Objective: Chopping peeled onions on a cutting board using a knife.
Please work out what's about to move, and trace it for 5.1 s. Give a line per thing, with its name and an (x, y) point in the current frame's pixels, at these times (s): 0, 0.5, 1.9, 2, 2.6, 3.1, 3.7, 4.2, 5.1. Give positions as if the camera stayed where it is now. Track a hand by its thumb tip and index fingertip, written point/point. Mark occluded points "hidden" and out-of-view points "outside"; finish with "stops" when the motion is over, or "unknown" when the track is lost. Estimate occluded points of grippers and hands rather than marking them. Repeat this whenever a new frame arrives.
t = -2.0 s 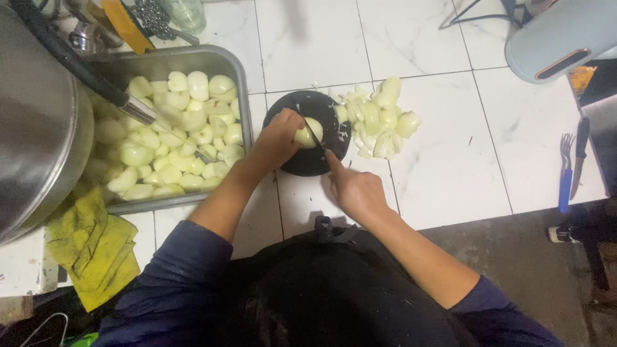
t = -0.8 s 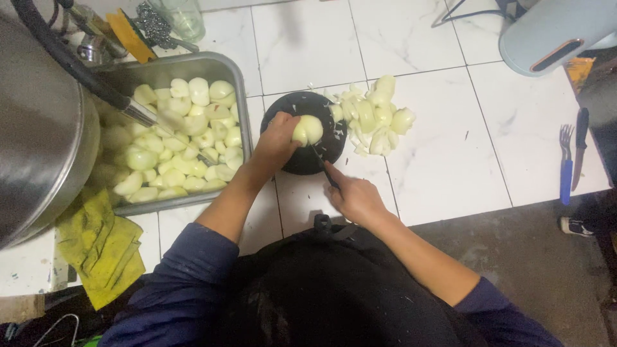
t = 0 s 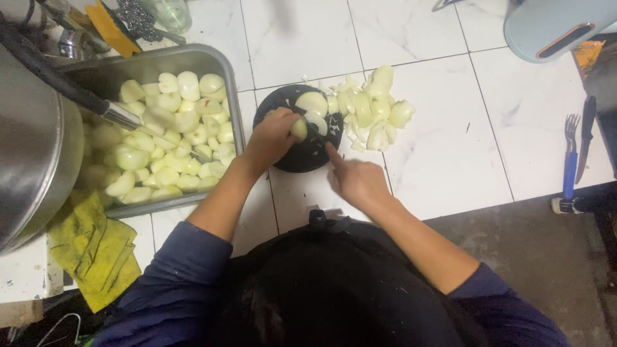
blue-handled kitchen knife: (321, 138) (314, 145) (303, 131) (302, 140) (301, 134) (303, 145) (301, 153) (348, 134) (330, 153)
peeled onion half: (298, 129) (297, 132) (295, 133) (295, 135) (296, 131) (297, 130) (308, 130) (351, 124) hidden
peeled onion half: (227, 153) (227, 153) (227, 153) (227, 153) (227, 153) (227, 153) (227, 153) (227, 153) (227, 175)
left hand: (296, 134)/(299, 118) (292, 137)/(289, 129) (290, 137)/(286, 126) (287, 134)/(285, 125) (292, 137)/(285, 123) (287, 138)/(282, 122) (220, 160)/(216, 155) (237, 179)/(229, 173) (219, 178)/(212, 170)
right hand: (331, 169)/(331, 144) (325, 178)/(322, 150) (317, 173)/(313, 136) (316, 182)/(313, 150) (316, 176)/(309, 142) (316, 181)/(309, 148) (318, 183)/(311, 156) (360, 171)/(357, 144) (344, 186)/(339, 158)

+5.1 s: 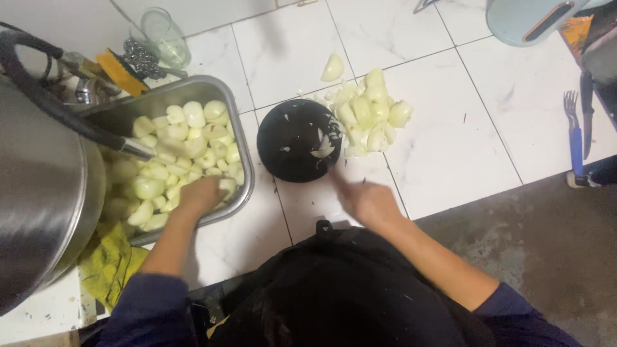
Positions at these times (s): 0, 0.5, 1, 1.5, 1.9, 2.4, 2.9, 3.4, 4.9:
blue-handled kitchen knife: (326, 159) (349, 147) (330, 146) (318, 136) (314, 138) (311, 134) (308, 133) (310, 130) (303, 141)
peeled onion half: (225, 188) (274, 143) (304, 132) (296, 133) (293, 134) (293, 134) (289, 135) (288, 131) (277, 124)
left hand: (226, 193)/(218, 187) (273, 143)/(269, 139) (295, 146)/(304, 132) (296, 139)/(303, 130) (293, 142)/(302, 132) (293, 138)/(301, 128) (289, 140)/(297, 131) (289, 140)/(294, 129) (289, 147)/(289, 132)
right hand: (342, 189)/(334, 162) (364, 185)/(361, 154) (344, 172)/(341, 150) (337, 171)/(326, 140) (334, 174)/(323, 140) (332, 169)/(319, 138) (331, 168)/(317, 134) (333, 168)/(320, 138) (322, 173)/(313, 143)

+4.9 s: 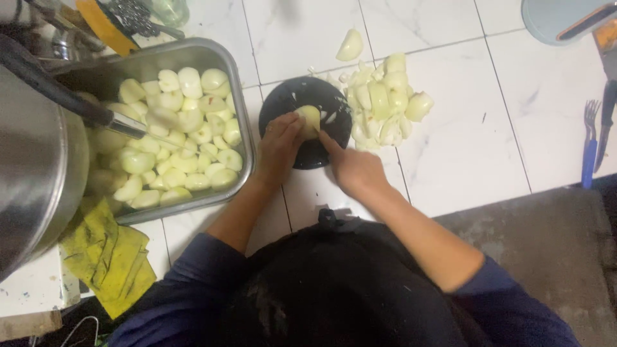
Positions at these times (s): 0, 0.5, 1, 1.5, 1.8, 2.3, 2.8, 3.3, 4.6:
blue-handled kitchen knife: (315, 129) (322, 138) (325, 152) (314, 133) (300, 122) (324, 143) (309, 134) (312, 145) (298, 127)
left hand: (300, 135)/(301, 119) (302, 135)/(300, 121) (300, 137)/(298, 122) (300, 135)/(296, 121) (300, 134)/(296, 123) (300, 137)/(296, 125) (301, 136)/(295, 128) stops
right hand: (334, 166)/(325, 133) (344, 174)/(334, 144) (348, 186)/(337, 158) (332, 167)/(326, 136) (324, 163)/(311, 127) (345, 180)/(338, 149) (325, 168)/(319, 137) (328, 184)/(321, 151) (316, 170)/(308, 137)

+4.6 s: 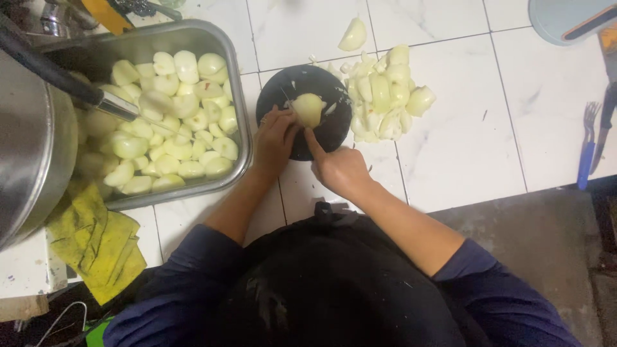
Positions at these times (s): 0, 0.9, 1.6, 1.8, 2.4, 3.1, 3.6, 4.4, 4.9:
blue-handled kitchen knife: (300, 118) (308, 133) (328, 126) (327, 141) (313, 133) (311, 139) (337, 128) (384, 110) (402, 125)
peeled onion half: (308, 110) (309, 108) (331, 100) (335, 103) (335, 103) (335, 103) (336, 102) (385, 72) hidden
peeled onion half: (226, 148) (226, 148) (226, 148) (226, 148) (226, 148) (226, 148) (226, 148) (231, 156) (204, 145)
pile of chopped onion: (388, 94) (388, 94) (388, 94) (388, 94) (388, 94) (388, 94) (388, 94) (405, 87) (405, 87)
left hand: (297, 124)/(294, 118) (295, 124)/(293, 117) (300, 127)/(304, 113) (296, 125)/(303, 113) (295, 127)/(300, 123) (294, 125)/(299, 122) (307, 126)/(319, 115) (233, 162)/(229, 139) (201, 141)/(199, 137)
right hand: (317, 162)/(309, 128) (325, 175)/(317, 139) (336, 163)/(337, 136) (335, 177)/(336, 148) (331, 176)/(320, 142) (327, 181)/(316, 146) (344, 170)/(347, 134) (387, 153)/(382, 123) (399, 166)/(413, 132)

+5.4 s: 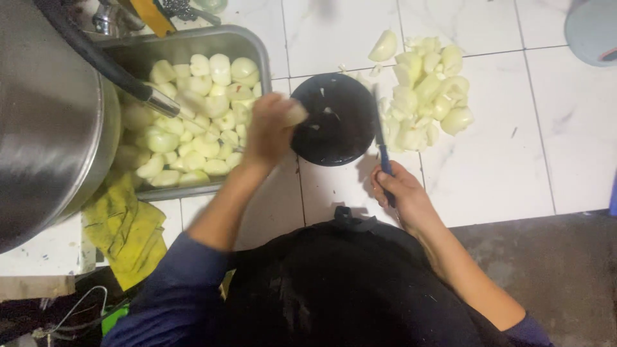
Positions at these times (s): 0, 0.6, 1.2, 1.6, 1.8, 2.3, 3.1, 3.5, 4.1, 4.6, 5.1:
blue-handled kitchen knife: (381, 141) (375, 133) (365, 124) (361, 120) (361, 122) (359, 121) (356, 128) (357, 128) (352, 123) (350, 125) (346, 129)
peeled onion half: (292, 115) (336, 121) (344, 122) (344, 123) (343, 124) (345, 120) (346, 119) (347, 122) (343, 120) stops
left hand: (292, 120)/(289, 103) (328, 131)/(334, 104) (328, 115)/(338, 113) (330, 115)/(342, 112) (329, 117)/(344, 112) (330, 116)/(339, 116) (329, 117)/(344, 112) (332, 115)/(346, 109) (331, 119)/(337, 116) (330, 120)/(339, 115) (338, 131)/(335, 108)
right hand: (379, 174)/(375, 177) (380, 159)/(385, 133) (373, 155)/(372, 128) (371, 153)/(369, 124) (372, 153)/(369, 125) (368, 153)/(365, 125) (364, 159)/(362, 130) (367, 158)/(365, 127) (365, 155)/(361, 123) (359, 162)/(359, 128) (354, 164)/(354, 132)

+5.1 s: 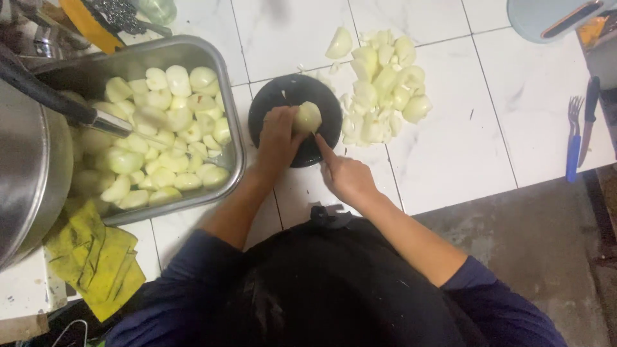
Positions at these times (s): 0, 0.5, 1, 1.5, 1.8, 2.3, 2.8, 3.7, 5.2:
blue-handled kitchen knife: (311, 132) (313, 132) (306, 128) (307, 137) (311, 140) (310, 147) (318, 135) (314, 128) (306, 143)
peeled onion half: (307, 119) (305, 119) (308, 117) (307, 117) (309, 115) (311, 120) (336, 110) stops
left hand: (304, 135)/(298, 112) (294, 134)/(293, 109) (294, 137)/(291, 108) (294, 134)/(288, 109) (292, 134)/(289, 109) (296, 133)/(296, 111) (295, 128)/(300, 120) (293, 130)/(299, 122) (258, 129)/(255, 118)
right hand: (324, 166)/(321, 134) (334, 180)/(324, 141) (316, 170)/(312, 135) (316, 177)/(313, 142) (324, 186)/(319, 147) (313, 176)/(313, 144) (328, 175)/(325, 142) (321, 165)/(320, 133) (318, 182)/(312, 151)

